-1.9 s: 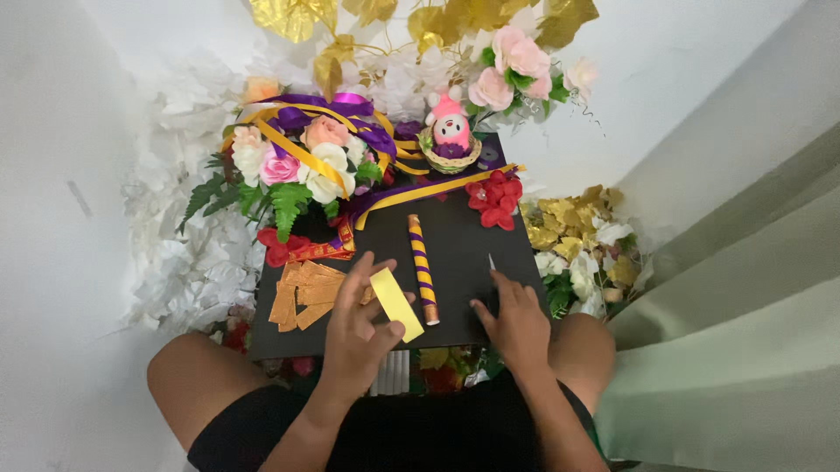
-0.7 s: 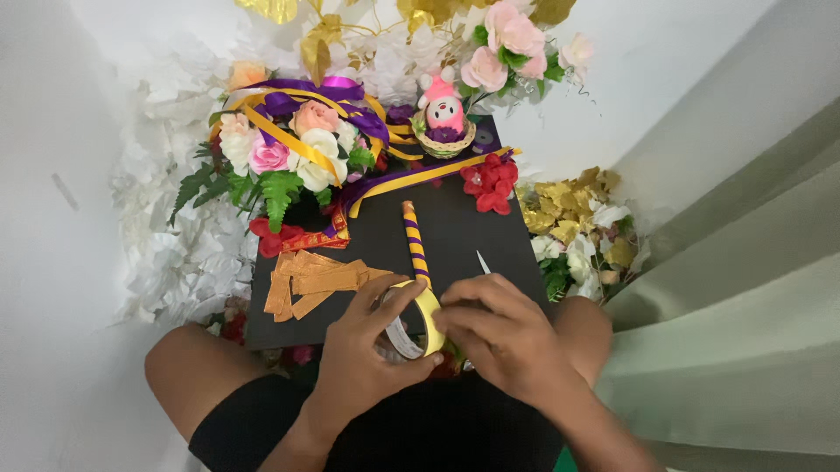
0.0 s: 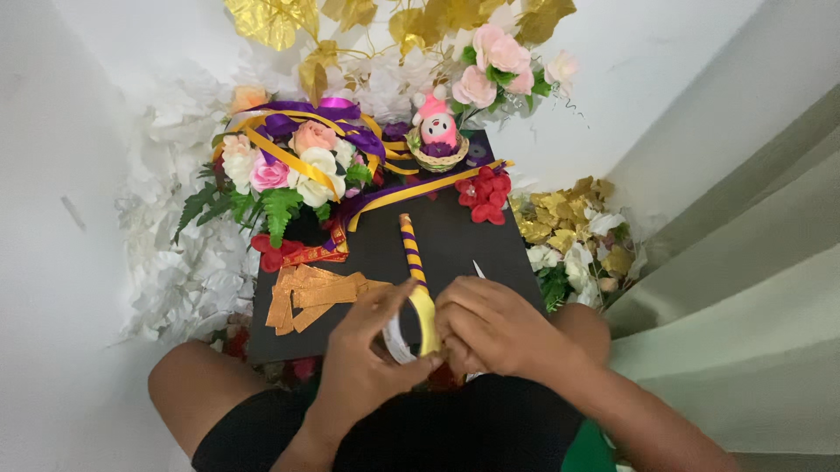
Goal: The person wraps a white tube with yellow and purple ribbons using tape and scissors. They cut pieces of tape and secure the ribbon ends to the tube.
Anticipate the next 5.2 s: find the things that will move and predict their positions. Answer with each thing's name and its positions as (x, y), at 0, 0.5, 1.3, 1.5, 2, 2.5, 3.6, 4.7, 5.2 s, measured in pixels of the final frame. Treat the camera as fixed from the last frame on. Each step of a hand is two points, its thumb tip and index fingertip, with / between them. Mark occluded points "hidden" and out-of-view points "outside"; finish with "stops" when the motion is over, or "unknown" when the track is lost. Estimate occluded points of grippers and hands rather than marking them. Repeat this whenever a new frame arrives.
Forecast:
yellow tape roll: (409, 324) (411, 326) (407, 328) (410, 330) (409, 331) (414, 335) (419, 333) (425, 350) (423, 355)
left hand: (439, 357)/(416, 284) (439, 357)/(418, 286) (437, 355)/(413, 285) (440, 360)/(414, 288) (435, 356)/(411, 285) (440, 364)/(419, 291) (443, 359)/(422, 290) (448, 395)/(429, 296) (444, 396)/(425, 296)
right hand: (445, 324)/(452, 332) (432, 320)/(432, 320) (431, 316)/(428, 310) (430, 314)/(436, 312) (438, 315)/(434, 304) (445, 313)/(450, 321) (444, 300)/(446, 309) (435, 317)/(445, 317) (435, 317)/(440, 322)

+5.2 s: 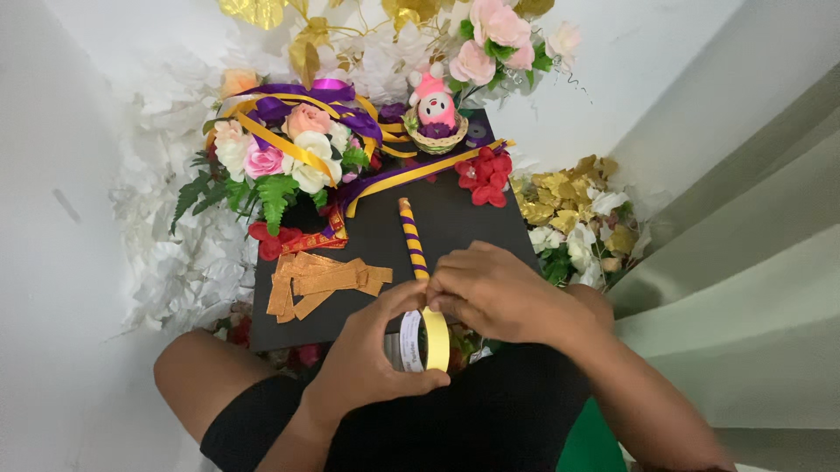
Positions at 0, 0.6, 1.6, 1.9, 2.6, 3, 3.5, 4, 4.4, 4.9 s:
yellow tape roll: (424, 341) (426, 345) (423, 343) (417, 346) (423, 357) (424, 361) (417, 357) (437, 313) (509, 267) (507, 271)
black-handled scissors: hidden hidden (484, 280) (487, 280) (488, 337) (482, 339) (487, 342) (487, 308) (506, 280) (460, 315)
small yellow tape piece: hidden hidden hidden hidden hidden hidden hidden (420, 278) (409, 302) (415, 301)
left hand: (445, 381)/(425, 281) (453, 372)/(440, 325) (435, 368)/(441, 306) (430, 373)/(436, 306) (440, 386)/(447, 315) (440, 392)/(449, 320) (433, 389)/(437, 303) (449, 371)/(405, 262) (412, 302)/(410, 272) (422, 322)/(435, 288)
right hand: (436, 302)/(440, 307) (433, 291)/(442, 302) (500, 297)/(495, 265) (505, 300)/(484, 285) (488, 366)/(465, 334) (499, 345)/(456, 330) (500, 386)/(461, 333) (453, 330)/(468, 302) (516, 298)/(510, 275) (427, 324)/(441, 298)

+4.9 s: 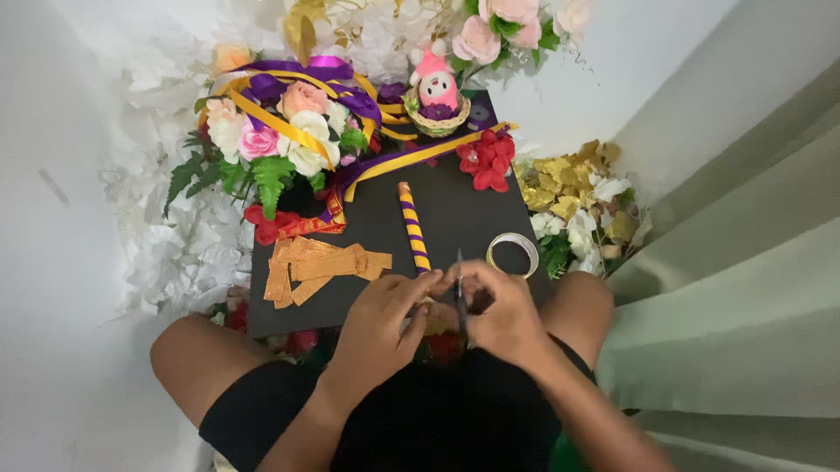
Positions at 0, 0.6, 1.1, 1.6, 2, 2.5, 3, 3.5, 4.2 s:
black-handled scissors: (462, 302) (472, 270) (440, 341) (436, 338) (433, 337) (431, 335) (449, 340) (442, 349) (510, 256)
small yellow tape piece: (416, 287) (424, 286) (416, 289) (418, 294) (417, 293) (415, 292) (396, 265) (423, 286) (403, 276)
small yellow tape piece: hidden hidden hidden hidden hidden hidden (424, 312) (422, 327) (375, 252)
left hand: (422, 308)/(437, 274) (424, 297)/(426, 298) (412, 295)/(409, 309) (417, 300)/(414, 314) (415, 300)/(416, 312) (415, 299)/(414, 312) (397, 309)/(401, 274) (419, 316)/(427, 300) (382, 283)/(382, 261)
right hand: (428, 310)/(442, 285) (433, 291)/(450, 265) (413, 360)/(419, 345) (406, 353)/(418, 346) (403, 353)/(415, 347) (400, 351)/(410, 348) (430, 374)/(431, 327) (434, 389)/(460, 364) (512, 264)/(527, 257)

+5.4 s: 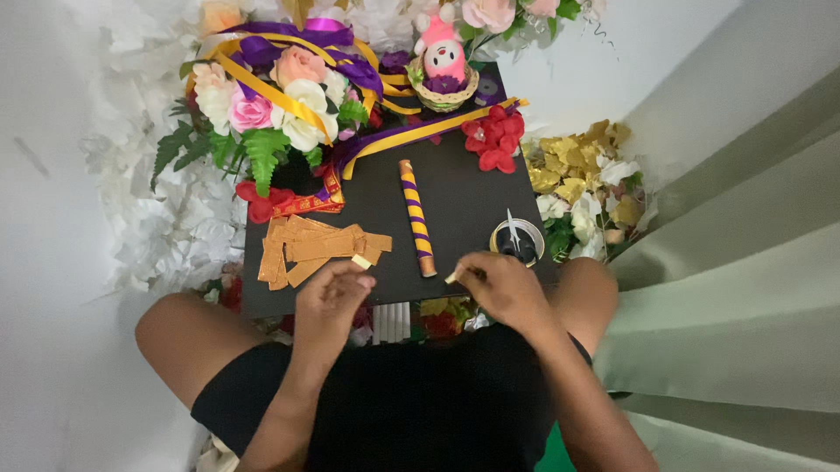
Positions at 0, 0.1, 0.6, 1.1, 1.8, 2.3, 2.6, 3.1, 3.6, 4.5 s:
small yellow tape piece: (361, 262) (360, 270) (383, 283) (403, 295) (445, 289) stops
left hand: (371, 282)/(366, 270) (366, 279)/(366, 279) (382, 288)/(388, 296) (401, 298)/(402, 304) (394, 335)/(390, 336) (393, 336)/(394, 337) (395, 337)/(395, 338) (393, 346)/(392, 349) (395, 340)/(391, 347) (445, 323)/(457, 323)
right hand: (461, 272)/(455, 273) (467, 275)/(458, 279) (457, 285)/(471, 284) (427, 272)/(423, 270) (451, 285)/(451, 285) (448, 293)/(450, 291) (450, 289)/(456, 287) (457, 231)/(450, 237) (502, 127)/(504, 123) (502, 122)/(500, 116)

